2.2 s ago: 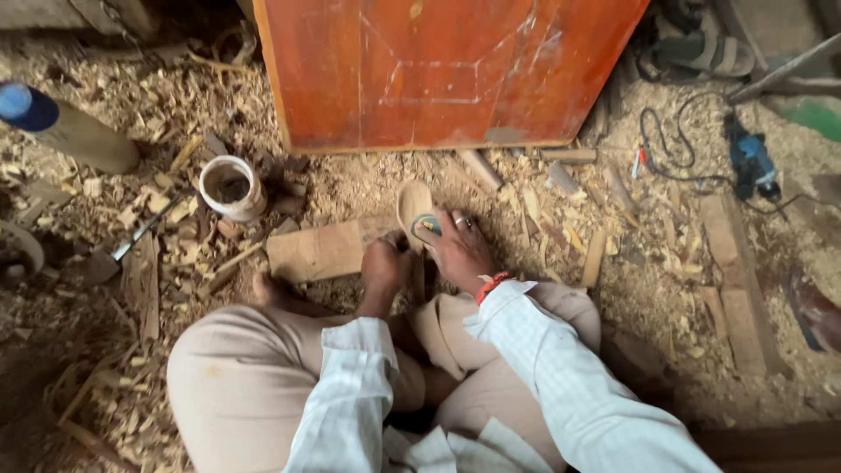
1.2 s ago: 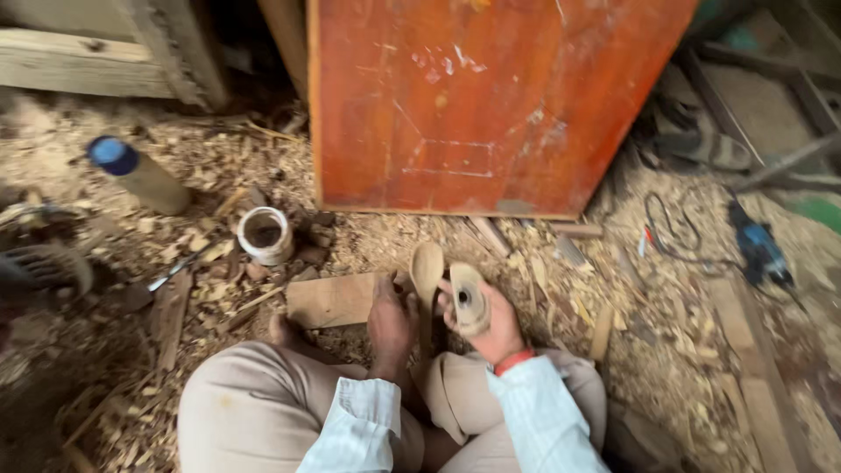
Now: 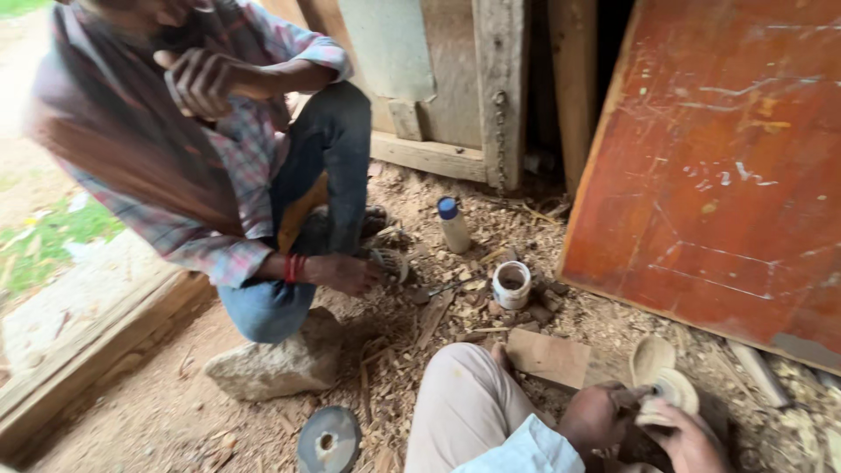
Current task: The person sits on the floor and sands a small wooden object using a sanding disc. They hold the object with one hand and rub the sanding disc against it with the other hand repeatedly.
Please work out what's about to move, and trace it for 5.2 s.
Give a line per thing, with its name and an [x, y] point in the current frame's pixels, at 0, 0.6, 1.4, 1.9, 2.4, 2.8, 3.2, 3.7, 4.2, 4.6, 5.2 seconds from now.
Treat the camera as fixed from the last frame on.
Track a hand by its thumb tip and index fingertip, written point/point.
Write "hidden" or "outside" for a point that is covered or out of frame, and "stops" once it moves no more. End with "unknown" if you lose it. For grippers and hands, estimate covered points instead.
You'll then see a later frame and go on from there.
wooden spoon: [649, 368] [649, 368] [649, 368] [649, 368] [668, 362] [668, 347] [676, 348] stops
sanding disc with blue and yellow label: [668, 397] [670, 392] [659, 389] [674, 403] [668, 393] [665, 376] [671, 382] [668, 384] [666, 377] [673, 379] [666, 378]
left hand: [631, 423]/[648, 395] [635, 431]/[643, 424] [629, 415]/[646, 386] [614, 433]/[624, 404] [635, 404]/[642, 390] [644, 383]/[636, 385] [653, 382]/[640, 378] [659, 384]/[639, 387] [652, 383]/[632, 382] [655, 381]/[638, 381] [661, 370]/[640, 373]
right hand: [658, 402]/[652, 385] [644, 387]/[645, 371] [637, 408]/[653, 382] [650, 432]/[653, 397] [659, 419]/[658, 384] [653, 403]/[665, 392] [664, 407]/[686, 397] [661, 404]/[684, 400] [680, 397]/[660, 408] [665, 398]/[683, 397] [664, 392]/[680, 391]

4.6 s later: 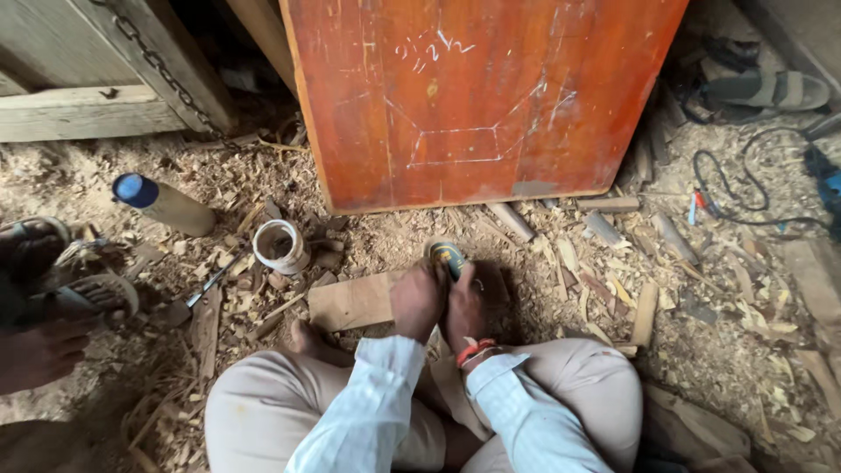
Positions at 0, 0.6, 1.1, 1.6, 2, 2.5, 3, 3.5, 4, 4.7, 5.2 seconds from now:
sanding disc with blue and yellow label: [448, 260] [443, 266] [443, 268] [452, 265] [471, 245] [456, 251] [457, 274] [458, 269] [441, 246] stops
left hand: [437, 274]/[426, 281] [436, 263]/[424, 274] [434, 263]/[426, 274] [444, 265]/[430, 275] [437, 280]/[426, 271] [437, 289]/[434, 284] stops
right hand: [451, 279]/[462, 267] [447, 279]/[457, 267] [450, 282]/[456, 268] [452, 282]/[464, 270] [454, 265]/[463, 259] [444, 277]/[457, 268] [448, 280]/[459, 269] [449, 290]/[453, 286] [436, 282]/[444, 282] [437, 277]/[444, 277] [442, 274]/[443, 268]

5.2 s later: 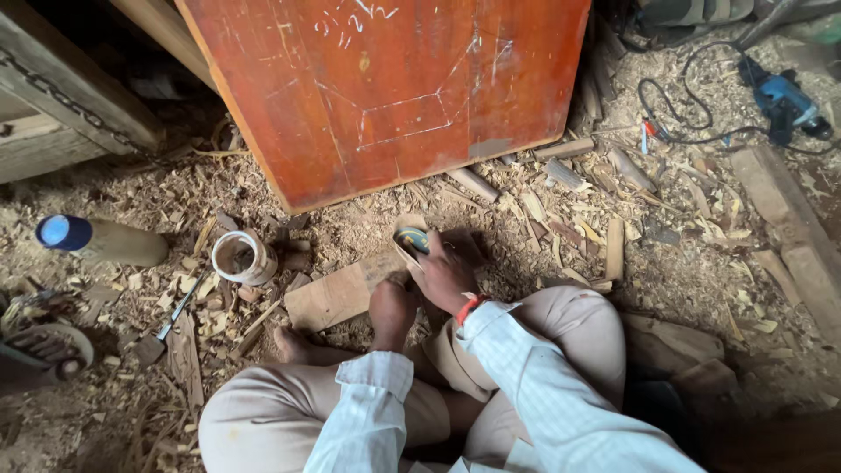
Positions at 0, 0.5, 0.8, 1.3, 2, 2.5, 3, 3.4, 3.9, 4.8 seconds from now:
wooden spoon: [406, 246] [414, 244] [408, 243] [413, 252] [415, 261] [409, 263] [397, 273] [413, 281] [406, 272] [402, 268]
sanding disc with blue and yellow label: [414, 240] [420, 258] [416, 248] [424, 270] [434, 270] [468, 262] [460, 286] [474, 272] [435, 281] [422, 269]
left hand: [418, 293]/[414, 279] [415, 289]/[412, 277] [415, 291]/[412, 283] [416, 293]/[413, 286] [423, 298]/[415, 290] [418, 295]/[409, 288] [408, 301]/[397, 299] [418, 319]/[411, 323] [413, 311]/[387, 302] [404, 296]/[382, 272]
right hand: [418, 273]/[419, 268] [416, 275]/[417, 268] [416, 282]/[420, 278] [419, 285]/[424, 284] [427, 273]/[431, 261] [471, 260]/[461, 260] [474, 282]/[450, 263] [476, 277]/[462, 273] [425, 313]/[415, 290] [424, 280]/[410, 264]

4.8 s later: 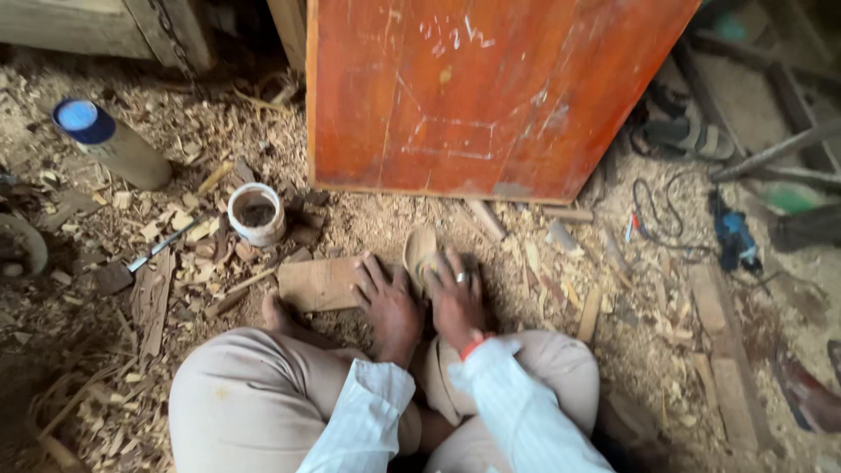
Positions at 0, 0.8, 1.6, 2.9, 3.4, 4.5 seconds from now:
wooden spoon: [418, 258] [425, 284] [419, 246] [421, 253] [419, 242] [423, 255]
sanding disc with blue and yellow label: [438, 265] [445, 285] [432, 242] [428, 264] [433, 236] [445, 242]
left hand: [411, 285]/[398, 255] [417, 307]/[405, 278] [405, 289]/[403, 264] [407, 292]/[404, 267] [405, 291]/[406, 262] [428, 301]/[406, 266]
right hand: [437, 276]/[427, 256] [443, 287]/[441, 264] [423, 273]/[418, 261] [412, 266]/[412, 252] [415, 272]/[412, 257] [440, 275]/[431, 259]

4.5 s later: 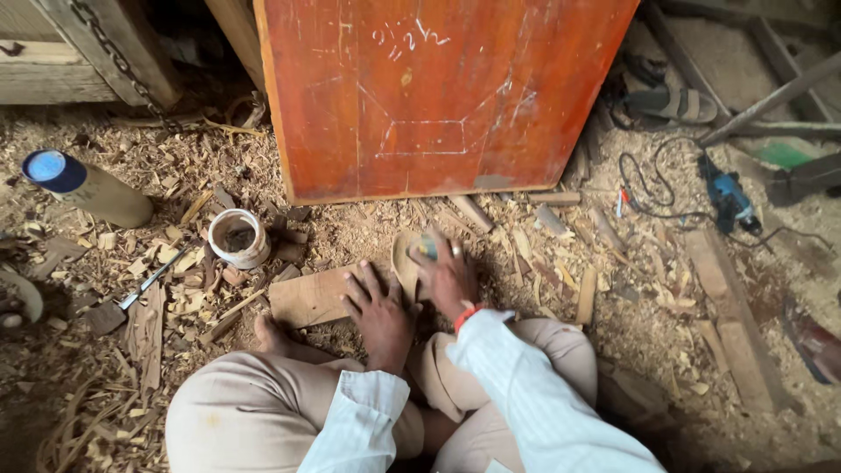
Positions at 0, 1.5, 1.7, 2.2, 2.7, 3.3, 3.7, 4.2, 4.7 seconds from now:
wooden spoon: [406, 265] [412, 256] [416, 238] [402, 248] [386, 243] [385, 264] [395, 260] [399, 236] [403, 250]
sanding disc with blue and yellow label: [423, 250] [450, 262] [440, 268] [435, 264] [409, 268] [410, 287] [413, 279] [403, 254] [415, 275]
left hand: [418, 310]/[391, 279] [419, 306]/[386, 269] [417, 296]/[380, 258] [413, 297]/[382, 259] [379, 277]/[372, 259] [369, 281]/[388, 267] [371, 275]/[389, 273] [366, 272]/[390, 272] [379, 274]/[370, 250]
right hand: [423, 282]/[412, 269] [456, 245]/[444, 247] [450, 263]/[438, 264] [449, 259]/[440, 253] [401, 291]/[394, 272] [395, 288]/[390, 273] [394, 289]/[393, 273] [396, 279]/[398, 267] [401, 275]/[402, 259]

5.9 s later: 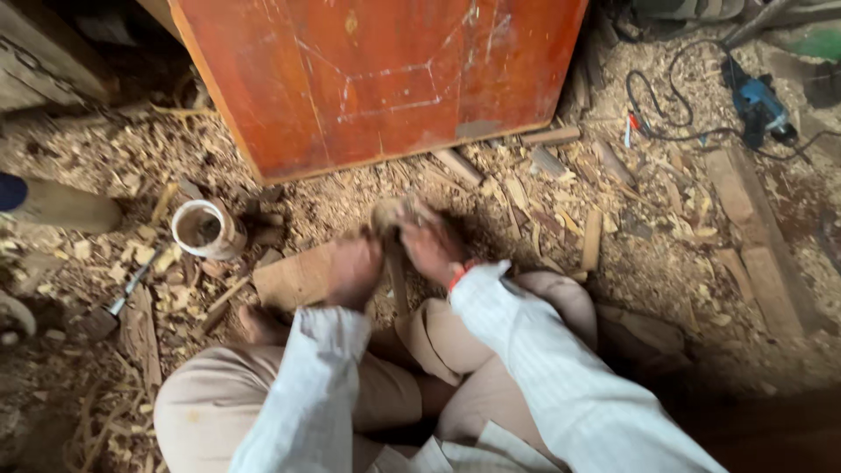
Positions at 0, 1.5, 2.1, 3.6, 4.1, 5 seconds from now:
sanding disc with blue and yellow label: [393, 218] [401, 230] [404, 259] [405, 251] [415, 238] [410, 229]
left hand: [374, 231]/[374, 226] [380, 245]/[390, 222] [377, 239]/[383, 227] [383, 236]/[385, 224] [387, 244]/[392, 238] [388, 233]/[392, 221]
right hand: [408, 226]/[399, 219] [411, 228]/[401, 221] [420, 241]/[408, 245] [420, 232]/[405, 222] [434, 237]/[427, 243] [425, 230]/[415, 224]

